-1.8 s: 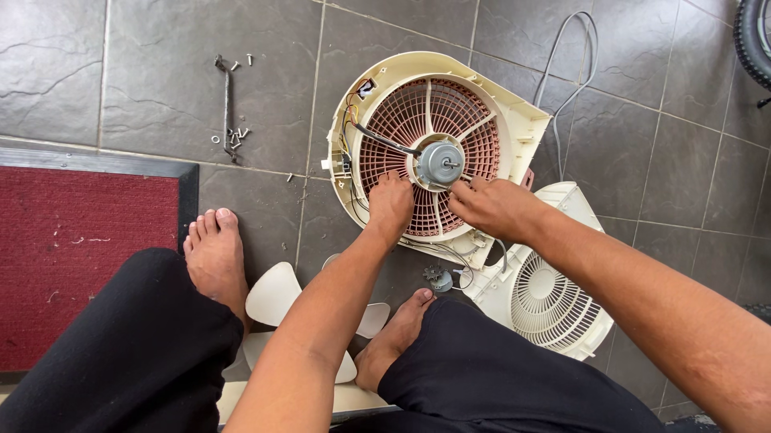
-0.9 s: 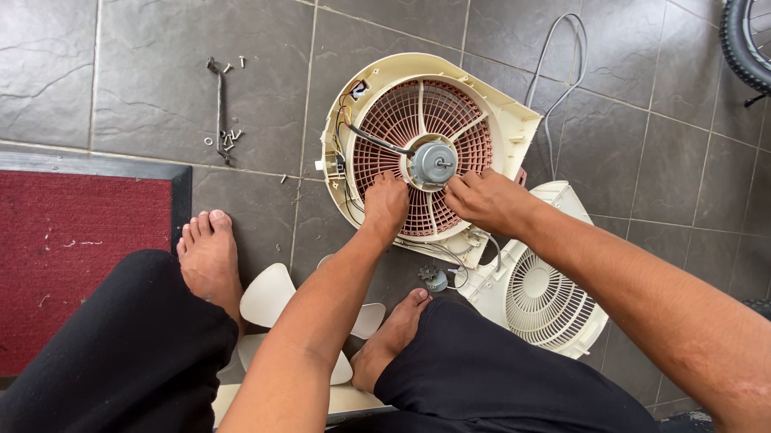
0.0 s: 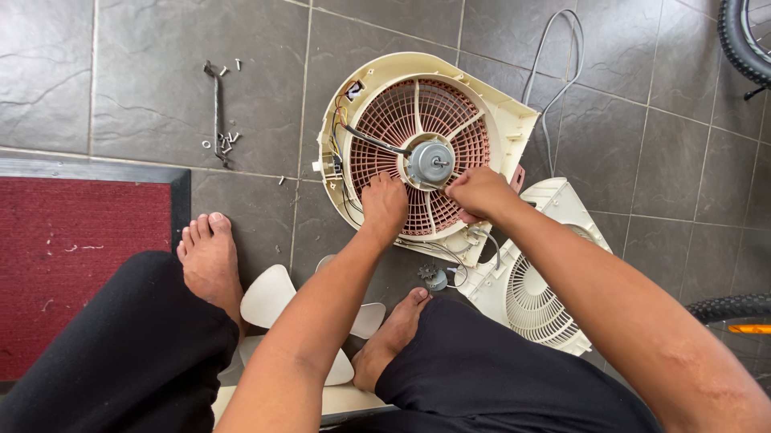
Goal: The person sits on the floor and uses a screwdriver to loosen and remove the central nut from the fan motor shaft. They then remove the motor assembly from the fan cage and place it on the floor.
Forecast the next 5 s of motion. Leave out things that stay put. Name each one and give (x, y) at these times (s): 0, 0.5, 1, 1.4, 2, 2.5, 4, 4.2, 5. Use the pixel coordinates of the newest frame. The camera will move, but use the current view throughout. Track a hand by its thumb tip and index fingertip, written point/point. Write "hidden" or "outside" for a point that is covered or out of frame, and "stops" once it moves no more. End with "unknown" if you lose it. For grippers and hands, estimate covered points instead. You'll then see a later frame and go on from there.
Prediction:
screwdriver with red and amber handle: hidden (519, 150) (485, 113) (476, 120) (498, 120) (539, 109) (453, 199) (450, 207) (449, 204)
small metal screw: (281, 180) (281, 180) (273, 165) (298, 124) hidden hidden hidden hidden hidden
left hand: (396, 192)/(395, 188) (328, 135)/(325, 135) (276, 167)/(265, 164) (306, 121)/(300, 120) (440, 112)/(432, 111) (461, 130)/(458, 126) (452, 125)/(423, 125) (455, 129)/(433, 122) (433, 129)/(428, 123)
right hand: (445, 190)/(453, 194) (522, 160)/(526, 146) (488, 113)/(496, 98) (470, 122)/(477, 104) (498, 105)/(506, 98) (544, 97)/(550, 94) (446, 179)/(454, 149) (445, 181)/(448, 149) (447, 183)/(447, 154)

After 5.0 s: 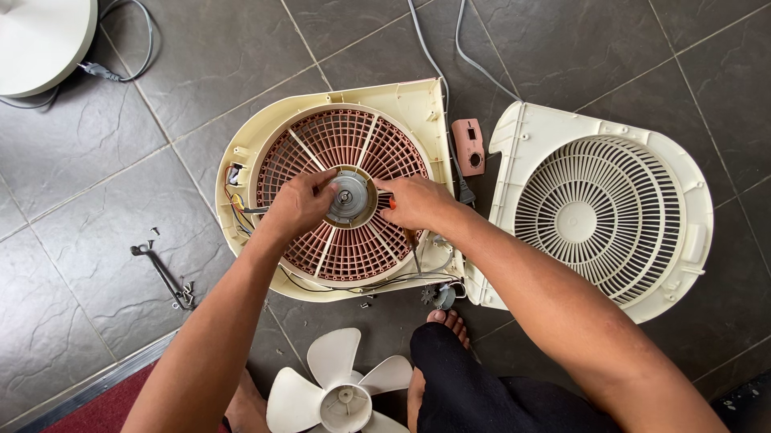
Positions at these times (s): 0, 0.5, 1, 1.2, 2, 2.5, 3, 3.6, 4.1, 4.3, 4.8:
screwdriver with red and amber handle: (407, 232) (402, 150) (384, 130) (396, 122) (251, 125) (255, 107) (263, 113) (250, 126) (261, 117) (270, 132) (279, 120)
pink plastic control panel cover: (469, 147) (469, 147) (469, 147) (469, 147) (469, 147) (469, 147) (469, 147) (455, 67) (465, 78) (473, 82) (475, 80)
left hand: (332, 186)/(332, 175) (315, 146)/(322, 136) (331, 169)/(347, 167) (335, 152)/(342, 143) (267, 136)/(259, 149) (262, 115)/(254, 108) (254, 131)/(255, 120) (246, 138)/(247, 129) (249, 129)/(252, 111) (262, 139)/(264, 122) (291, 128)/(292, 115)
right hand: (388, 218)/(376, 183) (390, 128)/(391, 116) (369, 117)/(377, 115) (383, 101)/(391, 103) (454, 83)/(441, 104) (463, 105)/(444, 125) (432, 138)/(421, 133) (426, 146)/(420, 137) (420, 145)/(419, 136) (436, 123)/(439, 118) (335, 171)/(328, 167)

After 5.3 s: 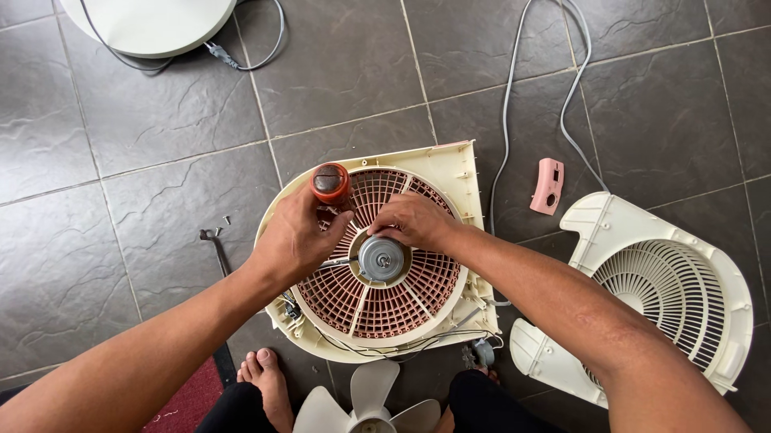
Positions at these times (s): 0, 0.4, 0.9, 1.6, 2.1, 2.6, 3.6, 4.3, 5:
screwdriver with red and amber handle: (336, 200) (341, 208) (352, 223) (355, 224) (359, 226) (358, 229) hidden hidden hidden
left hand: (350, 217)/(345, 187) (357, 216)/(339, 186) (363, 238)/(357, 199) (363, 240)/(359, 202) (376, 237)/(360, 218) (371, 241)/(356, 227) (359, 247)/(379, 220) (365, 228)/(336, 213) (371, 224)/(360, 200)
right hand: (381, 241)/(375, 233) (378, 240)/(374, 231) (379, 237)/(375, 228) (372, 235)/(372, 229) (374, 234)/(374, 226) (375, 232)/(374, 224) (372, 241)/(371, 233) (363, 232)/(351, 214) (362, 232)/(357, 220)

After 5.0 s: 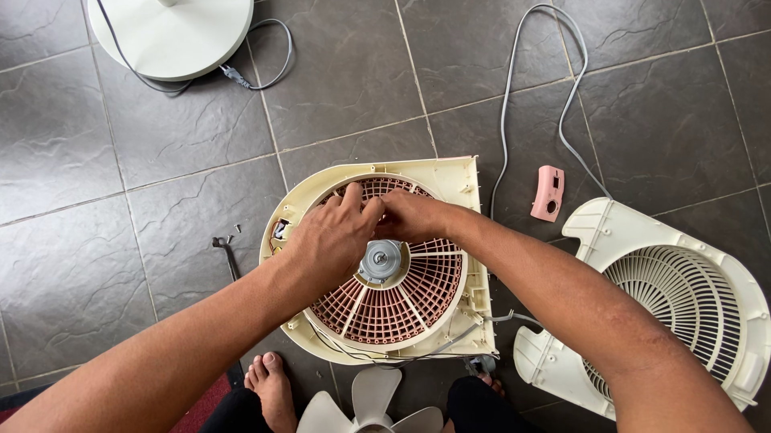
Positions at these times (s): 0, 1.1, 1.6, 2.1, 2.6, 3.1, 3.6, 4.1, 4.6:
screwdriver with red and amber handle: hidden hidden (363, 230) hidden hidden hidden (339, 238) stops
left hand: (375, 227)/(365, 204) (377, 220)/(348, 219) (369, 228)/(346, 214) (354, 230)/(338, 238) (358, 234)/(347, 238) (367, 247)/(365, 226) (351, 237)/(351, 247) (352, 241)/(347, 230) (360, 229)/(352, 239)
right hand: (369, 237)/(365, 226) (370, 241)/(364, 227) (361, 248)/(355, 232) (356, 244)/(342, 226) (382, 288)/(373, 228) (388, 289)/(371, 240) (385, 287)/(368, 229) (386, 285)/(367, 235) (383, 283)/(364, 226)

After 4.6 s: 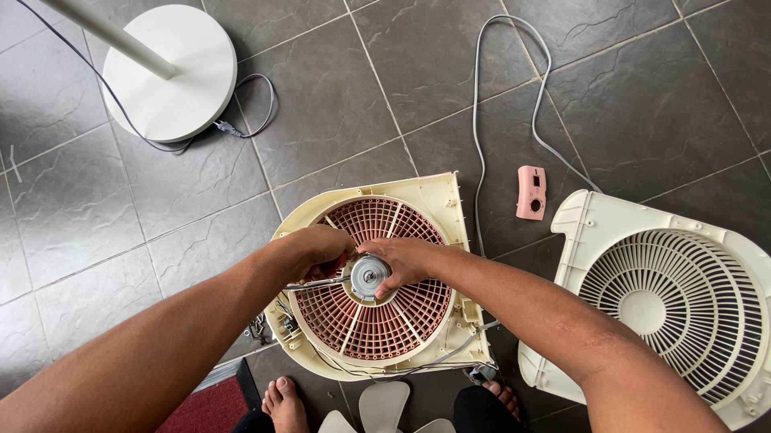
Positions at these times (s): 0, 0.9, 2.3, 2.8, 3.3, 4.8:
screwdriver with red and amber handle: (328, 263) hidden hidden hidden (354, 240) hidden
left hand: (349, 252)/(340, 263) (342, 263)/(329, 268) (345, 250)/(339, 258) (350, 257)/(334, 262) (367, 247)/(342, 218) (339, 270)/(334, 266)

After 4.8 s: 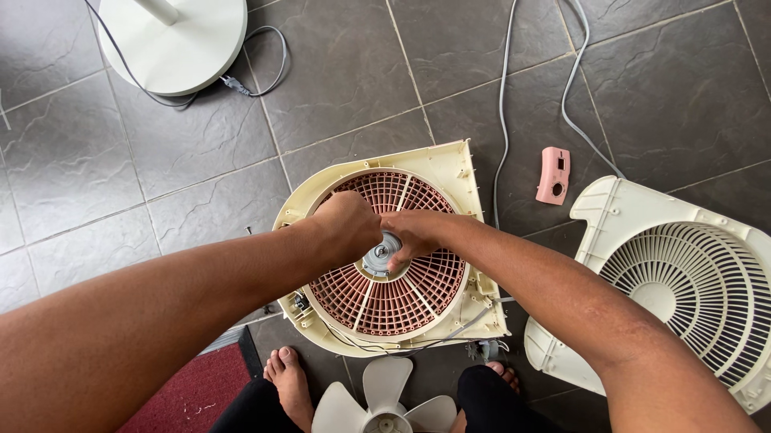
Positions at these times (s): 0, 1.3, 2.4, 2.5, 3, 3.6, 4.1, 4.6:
left hand: (348, 247)/(343, 243) (346, 250)/(345, 244) (353, 231)/(349, 225) (354, 233)/(353, 231) (396, 229)/(377, 203) (352, 230)/(340, 238) (367, 242)/(345, 231) (352, 240)/(350, 230)
right hand: (390, 270)/(370, 233) (395, 270)/(371, 224) (392, 273)/(374, 221) (392, 270)/(377, 228) (380, 233)/(371, 229) (375, 271)/(367, 223) (363, 278)/(373, 225) (370, 279)/(374, 226)

